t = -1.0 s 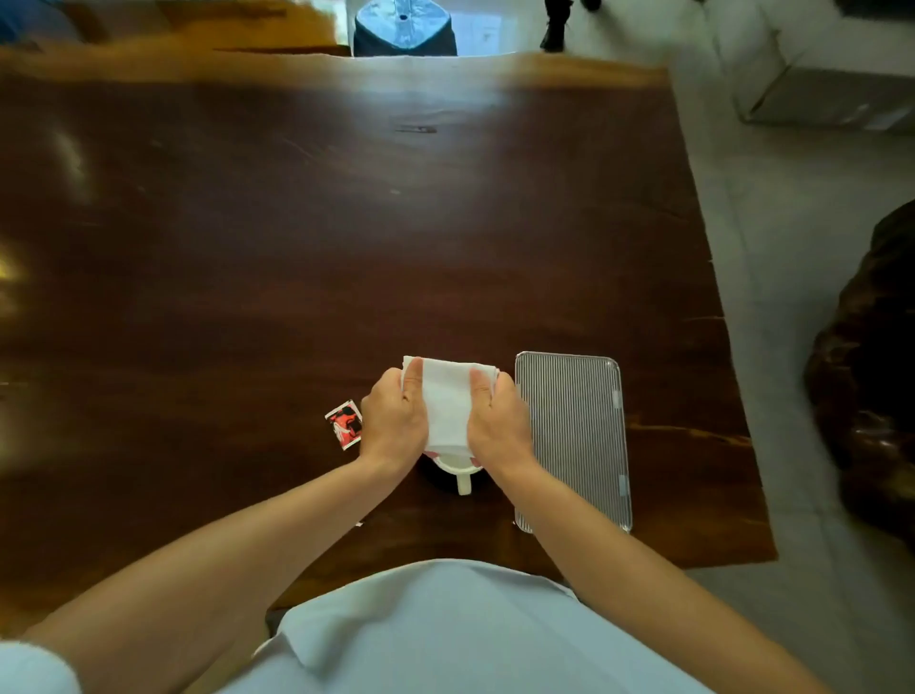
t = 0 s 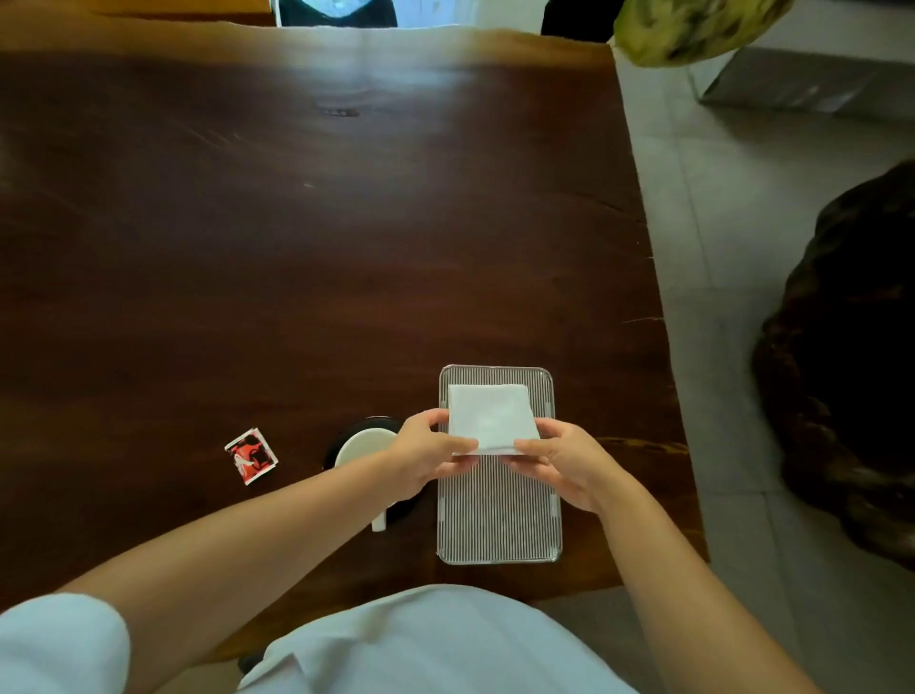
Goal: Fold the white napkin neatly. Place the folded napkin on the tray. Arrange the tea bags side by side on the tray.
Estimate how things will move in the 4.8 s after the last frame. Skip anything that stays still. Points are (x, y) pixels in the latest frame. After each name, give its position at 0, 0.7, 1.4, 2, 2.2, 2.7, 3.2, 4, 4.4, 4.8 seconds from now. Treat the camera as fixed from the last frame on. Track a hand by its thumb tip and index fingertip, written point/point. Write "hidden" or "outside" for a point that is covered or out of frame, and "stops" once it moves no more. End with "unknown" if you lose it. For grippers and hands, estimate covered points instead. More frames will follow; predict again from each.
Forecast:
white folded napkin: (490, 418) (498, 398) stops
red and black tea bag: (252, 455) (252, 455) (252, 455) (252, 455) (252, 455) (244, 459) (252, 511) (303, 468) (386, 480) (468, 490)
red and black tea bag: hidden hidden (254, 547) (254, 547) (257, 529) (269, 532) (240, 581) (274, 495) (367, 512) (419, 500)
left hand: (478, 448)/(467, 420) (477, 429)/(463, 411) (349, 419)/(349, 407) (249, 530)/(239, 516) (262, 534)/(245, 510) (267, 544)/(252, 511) (243, 577)/(242, 544) (265, 468)/(291, 463) (377, 502)/(370, 461) (424, 509)/(424, 494)
right hand: (511, 443)/(511, 425) (515, 431)/(527, 422) (455, 408)/(457, 400) (287, 472)/(284, 464) (271, 474)/(263, 458) (269, 477)/(228, 446) (268, 514)/(254, 504) (304, 478)/(310, 476) (367, 518)/(376, 503) (463, 509)/(455, 505)

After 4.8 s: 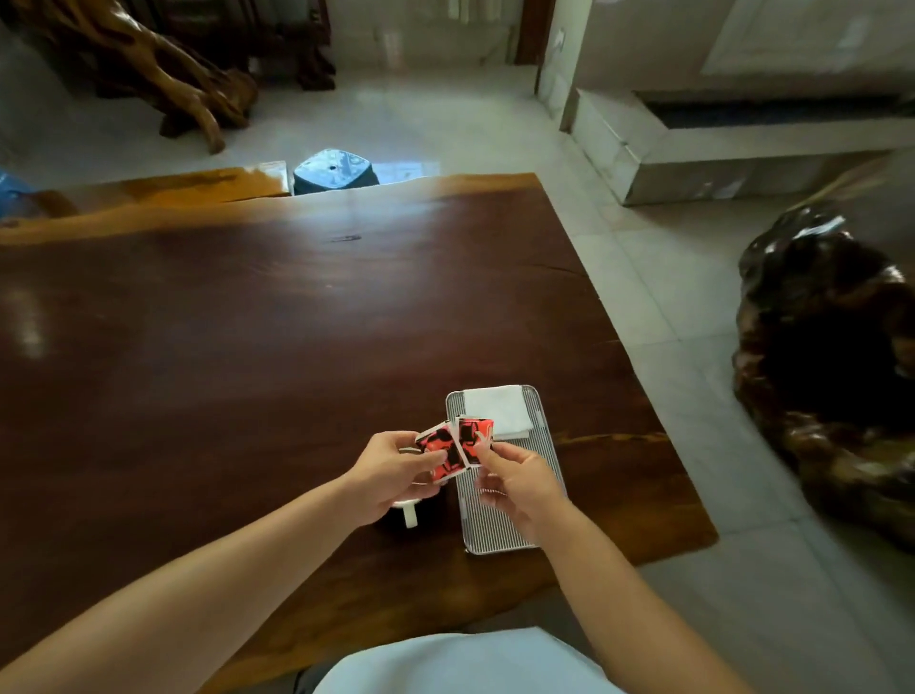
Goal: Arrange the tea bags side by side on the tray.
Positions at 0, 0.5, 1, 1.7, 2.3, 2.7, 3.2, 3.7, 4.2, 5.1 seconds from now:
red and black tea bag: (476, 438) (481, 457) (488, 466) (510, 454) (547, 469) (533, 473) (522, 469) (532, 476) (529, 474) (522, 469)
red and black tea bag: (440, 452) (468, 483) (474, 488) (478, 448) (491, 468) (487, 472) (481, 479) (489, 473) stops
left hand: (445, 457)/(444, 451) (461, 490)/(487, 474) (493, 480)/(496, 476) (490, 453)/(491, 450) (489, 491)/(493, 490) (492, 491)/(493, 491) (485, 494)/(487, 508) (484, 485)/(487, 506) (488, 494)/(488, 514) (479, 504)/(502, 478)
right hand: (474, 449)/(468, 453) (477, 475)/(484, 471) (488, 483)/(505, 482) (516, 459)/(512, 458) (555, 484)/(555, 471) (544, 486)/(546, 476) (534, 478)/(541, 481) (542, 490)/(548, 495) (543, 487)/(548, 490) (527, 476)/(516, 458)

